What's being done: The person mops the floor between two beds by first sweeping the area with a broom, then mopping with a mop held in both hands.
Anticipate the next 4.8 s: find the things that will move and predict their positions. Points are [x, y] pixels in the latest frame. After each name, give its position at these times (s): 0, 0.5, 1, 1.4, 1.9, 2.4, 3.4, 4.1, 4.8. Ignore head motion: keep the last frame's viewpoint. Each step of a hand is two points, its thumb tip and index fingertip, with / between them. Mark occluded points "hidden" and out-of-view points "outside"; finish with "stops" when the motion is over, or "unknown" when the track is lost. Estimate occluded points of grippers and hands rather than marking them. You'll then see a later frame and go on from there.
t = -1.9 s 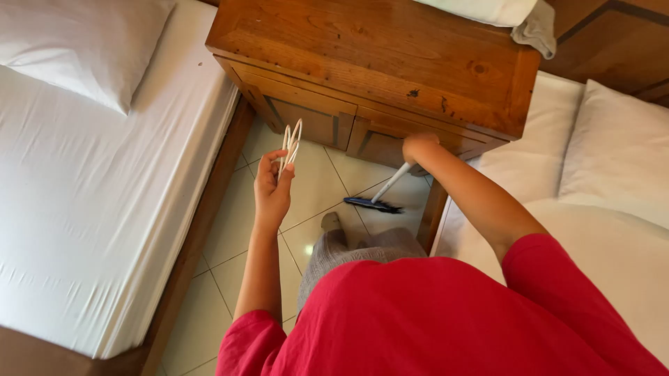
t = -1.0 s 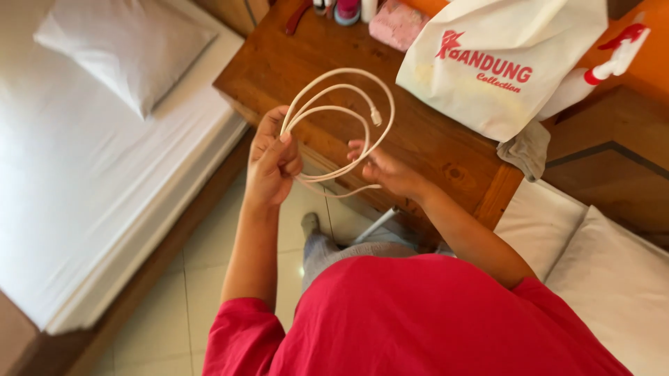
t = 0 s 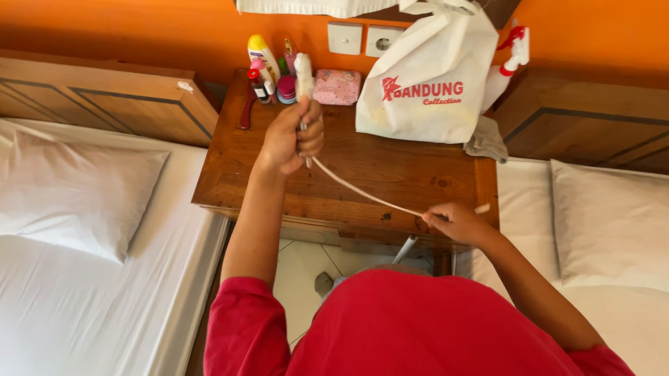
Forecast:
white charging cable: [310, 131] [390, 154] [385, 182] [402, 149] [409, 158] [406, 179] [391, 197] [408, 175] [396, 215]
left hand: [300, 96]/[304, 123] [374, 129]/[356, 165] [400, 142]/[401, 161] [378, 131]/[381, 151] [385, 131]/[386, 162] [400, 138]/[400, 158] [425, 160]/[418, 119] [418, 128]/[414, 134] [437, 157]/[427, 124]
right hand: [424, 218]/[426, 224] [420, 136]/[427, 118] [420, 148]/[409, 135] [444, 141]/[449, 122] [457, 121]/[441, 123] [434, 137]/[429, 134] [451, 127]/[443, 121] [466, 125]/[457, 118] [427, 158]/[429, 150]

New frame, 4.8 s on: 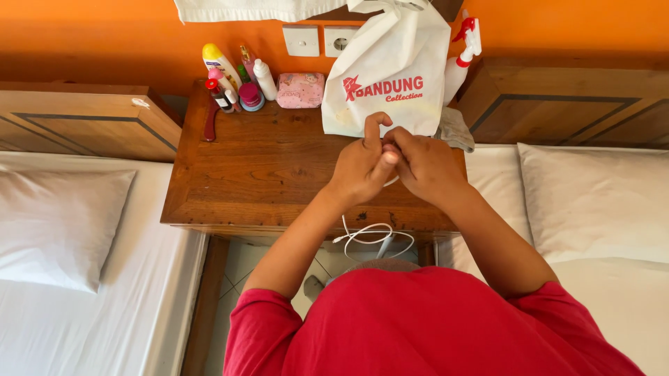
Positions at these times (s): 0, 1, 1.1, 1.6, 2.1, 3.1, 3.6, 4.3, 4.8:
white charging cable: [364, 214] [366, 207] [372, 203] [387, 171] [362, 166] [375, 160] [357, 145] [372, 139] [388, 154]
left hand: [397, 152]/[385, 120] [400, 143]/[392, 152] [406, 140]/[392, 151] [366, 123]/[380, 138] [341, 98]/[339, 125] [378, 120]/[387, 120] [308, 108]/[324, 115] [362, 111]/[384, 105] [383, 162]/[391, 166]
right hand: [390, 153]/[391, 145] [397, 149]/[394, 150] [402, 146]/[398, 152] [412, 128]/[405, 133] [373, 195]/[370, 199] [379, 149]/[382, 147] [407, 189]/[407, 195] [373, 156]/[357, 149] [415, 134]/[422, 136]

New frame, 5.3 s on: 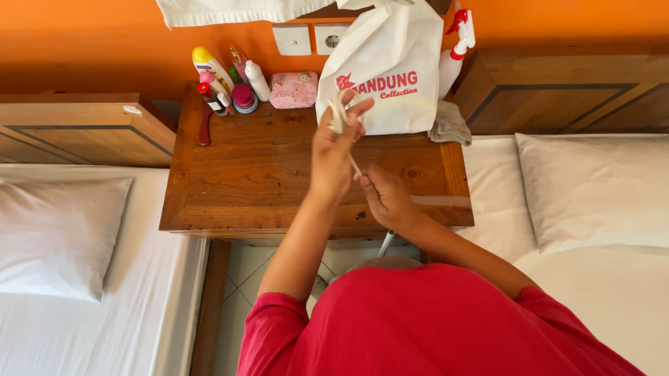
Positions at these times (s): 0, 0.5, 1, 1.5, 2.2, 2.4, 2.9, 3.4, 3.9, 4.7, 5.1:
white charging cable: [343, 125] [356, 151] [321, 196] [322, 209] [317, 281] [311, 266] [325, 269] [323, 269] [304, 283] hidden hidden
blue broom with white handle: [385, 245] [385, 245] [385, 245] [385, 245] [377, 266] [386, 268] [451, 281] [445, 272] stops
wooden cabinet door with black inlay: hidden hidden hidden hidden [363, 229] [363, 229] [363, 229] [363, 229] [370, 232] [388, 255] [386, 257]
left hand: [353, 115]/[354, 94] [356, 159]/[363, 160] [307, 194]/[325, 186] [331, 211]/[335, 207] [319, 270]/[320, 272] [316, 259]/[314, 263] [331, 264]/[328, 269] [325, 262]/[327, 262] [304, 274]/[307, 275] [361, 240]/[363, 232] [361, 237]/[363, 230]
right hand: [361, 179]/[363, 183] [381, 134]/[379, 151] [349, 213]/[356, 219] [335, 248]/[327, 228] [383, 240]/[388, 252] [403, 238]/[405, 251] [519, 265]/[518, 273] [362, 272]/[376, 255] [330, 263]/[330, 239] [357, 281]/[362, 275] [357, 280]/[362, 275]

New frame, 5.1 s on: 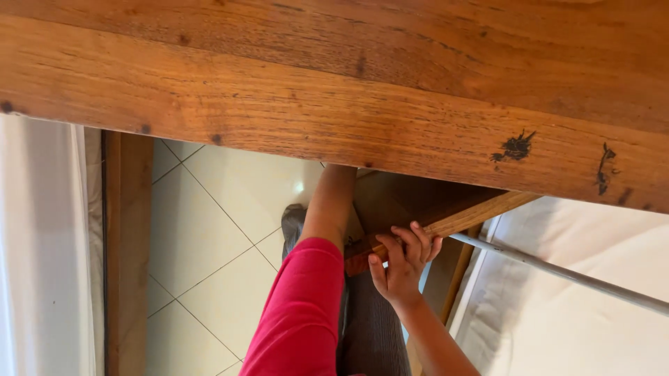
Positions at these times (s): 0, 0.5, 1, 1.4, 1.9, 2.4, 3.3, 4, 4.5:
blue broom with white handle: [533, 261] [533, 261] [533, 261] [527, 274] [464, 283] [456, 276] [229, 257] [185, 286] [191, 329]
wooden cabinet door with black inlay: [429, 212] [420, 203] [400, 165] [401, 154] [404, 140] stops
left hand: [377, 144]/[382, 131] [373, 154]/[378, 144] [316, 167]/[353, 162] [314, 144]/[352, 143] [304, 205]/[335, 201] [264, 312]/[276, 302] outside outside outside
right hand: [371, 253]/[379, 238] [364, 232]/[375, 212] [365, 213]/[389, 203] [473, 258]/[499, 239] [499, 319]/[506, 308] [512, 332]/[510, 326] [297, 266]/[298, 262] [271, 297]/[266, 285] [266, 333]/[264, 317]

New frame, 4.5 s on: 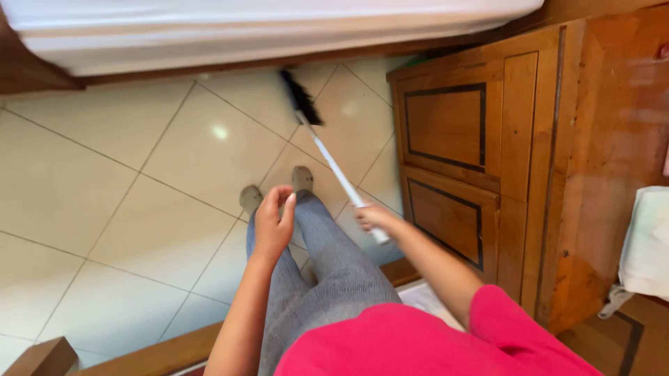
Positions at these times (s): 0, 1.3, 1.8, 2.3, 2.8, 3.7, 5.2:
blue broom with white handle: [332, 164] [305, 201] [58, 315] [230, 191] outside outside [292, 251]
left hand: [293, 199]/[290, 193] [173, 264]/[137, 253] [76, 347]/[18, 348] [69, 371]/[26, 375] [61, 314]/[23, 322] [165, 341]/[158, 345] [321, 309]/[315, 319]
right hand: [357, 215]/[351, 206] [331, 192]/[338, 192] [172, 254]/[175, 252] [249, 156]/[253, 152] [93, 210]/[92, 213] [59, 217]/[55, 220] [271, 158]/[270, 154]

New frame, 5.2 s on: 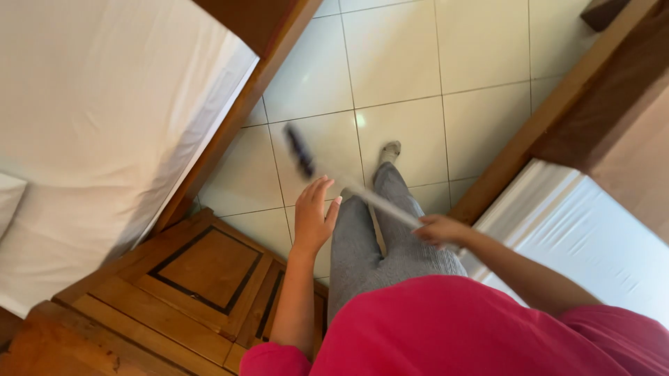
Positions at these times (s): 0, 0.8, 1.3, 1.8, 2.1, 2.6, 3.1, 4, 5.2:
blue broom with white handle: [361, 192] [436, 115] [287, 204] [444, 40] [457, 45] [459, 117] [504, 113] [518, 26] [593, 44]
left hand: [339, 198]/[330, 181] [329, 193]/[320, 177] [345, 159]/[335, 142] [382, 113]/[369, 97] [417, 71]/[406, 52] [489, 25]/[486, 2] [522, 2]/outside outside outside
right hand: [416, 232]/[413, 229] [455, 160]/[461, 160] [338, 211]/[341, 213] [461, 81]/[462, 88] [467, 103]/[467, 103] [508, 158]/[502, 158] [473, 182]/[469, 193] [481, 82]/[481, 81] [556, 96]/[562, 108]

